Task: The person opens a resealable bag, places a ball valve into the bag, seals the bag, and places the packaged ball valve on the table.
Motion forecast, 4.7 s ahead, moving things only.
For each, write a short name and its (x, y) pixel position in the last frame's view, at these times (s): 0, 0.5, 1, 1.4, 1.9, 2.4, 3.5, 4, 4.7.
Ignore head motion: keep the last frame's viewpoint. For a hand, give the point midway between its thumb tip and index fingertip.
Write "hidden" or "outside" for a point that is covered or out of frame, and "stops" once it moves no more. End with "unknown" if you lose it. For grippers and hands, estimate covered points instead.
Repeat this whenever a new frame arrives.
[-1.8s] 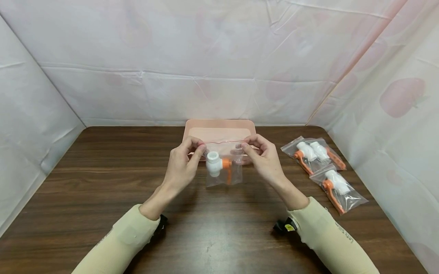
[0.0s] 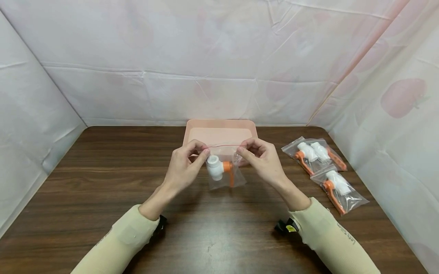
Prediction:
clear zip bag with white and orange ball valve: (224, 166) (226, 169) (223, 170) (225, 171) (222, 172) (224, 173) (221, 174) stops
left hand: (207, 152) (211, 153) (212, 156) (215, 157) (215, 158) (216, 159) (218, 163) (218, 163) (213, 164)
right hand: (238, 150) (236, 150) (231, 154) (230, 155) (227, 157) (226, 157) (221, 162) (224, 162) (229, 161)

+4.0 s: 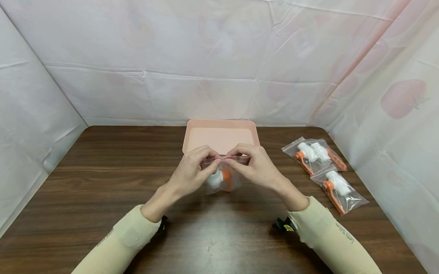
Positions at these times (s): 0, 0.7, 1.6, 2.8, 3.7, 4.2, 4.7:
clear zip bag with white and orange ball valve: (222, 174) (220, 175) (224, 175) (219, 163) (220, 160) (220, 160) (224, 163)
left hand: (218, 163) (214, 164) (216, 166) (217, 154) (221, 147) (216, 145) (216, 145)
right hand: (224, 162) (230, 161) (224, 163) (227, 165) (216, 164) (219, 165) (223, 169)

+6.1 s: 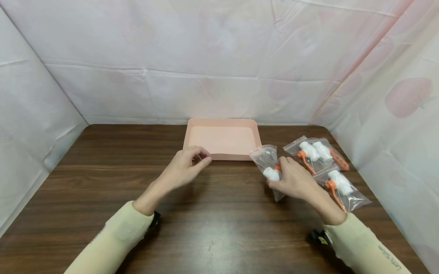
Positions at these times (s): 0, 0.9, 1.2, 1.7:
clear zip bag with white and orange ball valve: (271, 170) (291, 171) (293, 170) (295, 169)
left hand: (209, 160) (206, 171) stops
right hand: (274, 175) (291, 180) (295, 179) (296, 173)

